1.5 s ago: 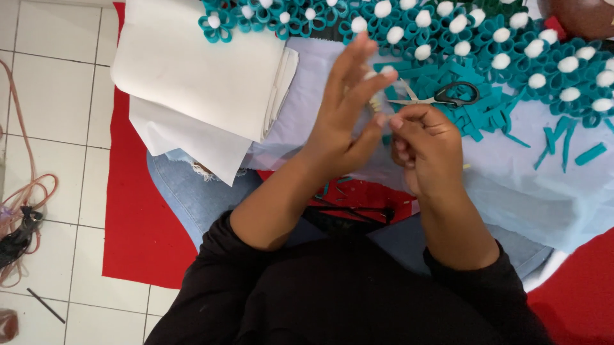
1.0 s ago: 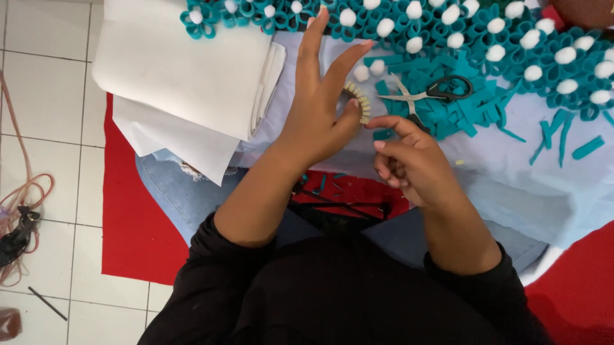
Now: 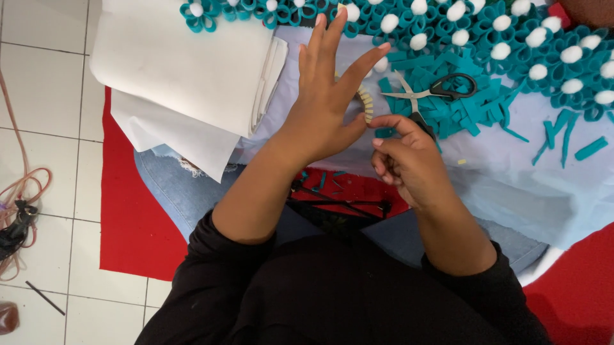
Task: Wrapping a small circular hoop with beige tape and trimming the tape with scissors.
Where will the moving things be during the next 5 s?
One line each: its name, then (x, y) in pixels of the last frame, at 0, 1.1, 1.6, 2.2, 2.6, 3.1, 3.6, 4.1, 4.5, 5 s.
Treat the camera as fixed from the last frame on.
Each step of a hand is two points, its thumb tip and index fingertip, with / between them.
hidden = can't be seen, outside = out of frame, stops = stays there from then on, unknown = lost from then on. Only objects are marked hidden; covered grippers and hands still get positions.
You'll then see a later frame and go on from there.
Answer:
short piece of beige tape: (342, 8) (342, 8) (344, 9) (379, 52) (390, 40) hidden hidden hidden hidden hidden
left hand: (360, 111)/(384, 54) (359, 112)/(385, 55) (360, 112)/(388, 55) (359, 91)/(358, 32) (361, 108)/(365, 37) (382, 138)/(414, 79) (371, 131)/(413, 82) (352, 83)/(366, 38) (356, 84)/(371, 42) (357, 84)/(373, 43)
right hand: (379, 142)/(372, 125) (376, 141)/(372, 125) (384, 144)/(377, 127) (407, 79)/(410, 71) (401, 97)/(405, 80) (404, 94)/(410, 80) (407, 101)/(407, 100) (377, 119)/(374, 122) (375, 119)/(374, 124) (374, 118)/(386, 125)

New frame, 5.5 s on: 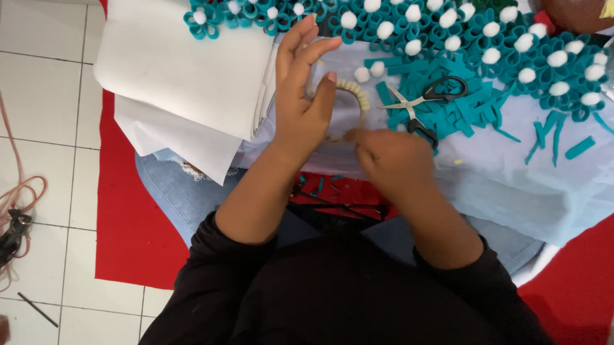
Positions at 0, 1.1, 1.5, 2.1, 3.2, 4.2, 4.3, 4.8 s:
short piece of beige tape: (314, 18) (401, 89) (402, 66) hidden hidden (334, 24) (351, 28) (364, 25)
left hand: (332, 78)/(339, 45) (362, 125)/(376, 64) (366, 141)/(389, 75) (340, 90)/(354, 60) (340, 84)/(349, 51) (345, 97)/(339, 48) (339, 103)/(339, 45) (337, 108)/(345, 31)
right hand: (362, 145)/(352, 134) (414, 110)/(408, 99) (396, 116)/(393, 110) (387, 94)/(386, 92) (373, 94)/(371, 93) (393, 79)/(393, 61) (384, 89)/(385, 74) (363, 95)/(364, 83)

